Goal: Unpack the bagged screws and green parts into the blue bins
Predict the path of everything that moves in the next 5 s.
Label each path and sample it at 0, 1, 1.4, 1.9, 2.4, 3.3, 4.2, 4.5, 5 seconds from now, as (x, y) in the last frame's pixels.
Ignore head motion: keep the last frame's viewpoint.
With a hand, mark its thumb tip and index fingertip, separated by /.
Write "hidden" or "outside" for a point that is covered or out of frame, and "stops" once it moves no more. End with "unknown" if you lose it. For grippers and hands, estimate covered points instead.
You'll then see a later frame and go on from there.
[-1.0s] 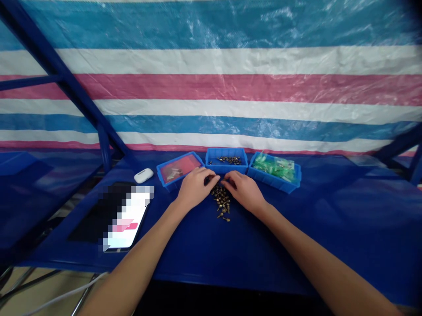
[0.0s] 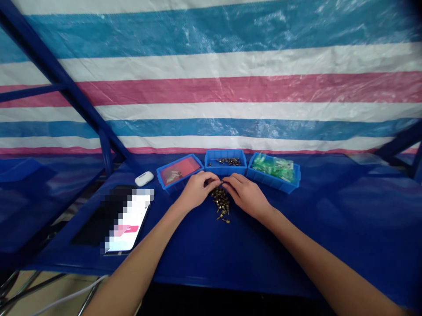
left hand: (220, 181)/(220, 184) (208, 172)/(204, 173) (214, 176)/(211, 180) (224, 186)/(225, 181) (225, 187)/(226, 186) (214, 171)/(218, 170) (214, 177)/(215, 179) (215, 178)/(216, 180) (223, 182)/(223, 187)
right hand: (225, 186)/(222, 182) (229, 190)/(223, 188) (223, 190)/(218, 191) (228, 181)/(228, 185) (226, 186)/(226, 186) (219, 190)/(219, 199) (225, 192)/(223, 189) (227, 188)/(224, 187) (226, 185)/(221, 182)

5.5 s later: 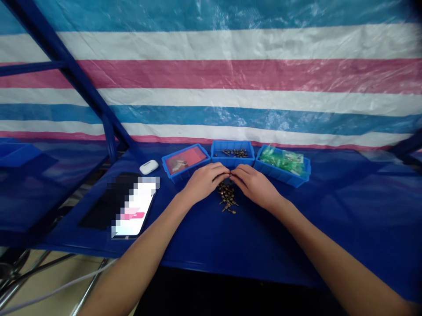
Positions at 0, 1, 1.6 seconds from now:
left hand: (227, 175)/(230, 176) (221, 168)/(217, 173) (227, 175)/(230, 173)
right hand: (230, 178)/(229, 178) (232, 179)/(229, 178) (232, 176)/(230, 169)

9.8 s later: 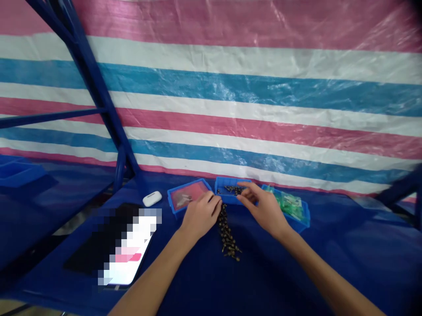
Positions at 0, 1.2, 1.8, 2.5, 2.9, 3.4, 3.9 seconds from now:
left hand: (219, 201)/(220, 201) (218, 202)/(222, 196) (216, 200)/(218, 196) (237, 212)/(238, 211) (236, 217)/(236, 216) (233, 222)/(235, 219) (231, 223)/(234, 221)
right hand: (238, 195)/(235, 185) (236, 202)/(234, 196) (231, 215)/(227, 214) (242, 216)/(239, 213) (241, 219)/(237, 215) (241, 222)/(233, 217) (239, 225)/(231, 219)

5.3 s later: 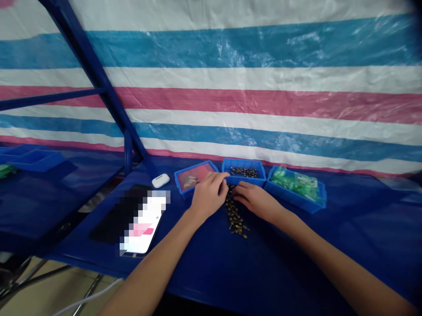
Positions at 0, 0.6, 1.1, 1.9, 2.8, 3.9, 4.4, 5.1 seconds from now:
pile of small dark brass screws: (235, 216) (235, 216) (235, 216) (235, 216) (235, 216) (235, 202) (239, 205) (249, 205)
left hand: (223, 182)/(229, 176) (231, 189)/(237, 186) (242, 197)/(243, 196) (232, 187)/(229, 186) (228, 181)/(227, 188) (230, 188)/(238, 187) (221, 191)/(227, 189) (238, 198)/(241, 185)
right hand: (235, 197)/(233, 197) (248, 194)/(243, 193) (246, 200)/(246, 195) (245, 187)/(242, 185) (224, 234)/(225, 209) (231, 212)/(225, 201) (233, 216)/(229, 191) (244, 216)/(241, 196)

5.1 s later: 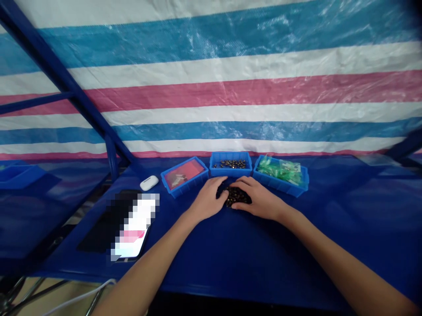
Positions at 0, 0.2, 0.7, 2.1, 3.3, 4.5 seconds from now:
left hand: (226, 190)/(229, 178) (235, 203)/(235, 183) (240, 207)/(241, 187) (215, 178)/(223, 169) (204, 175)/(203, 173) (208, 175)/(210, 166)
right hand: (232, 207)/(228, 188) (238, 205)/(235, 190) (237, 196)/(238, 192) (237, 172)/(228, 164) (259, 174)/(261, 171) (244, 185)/(244, 185)

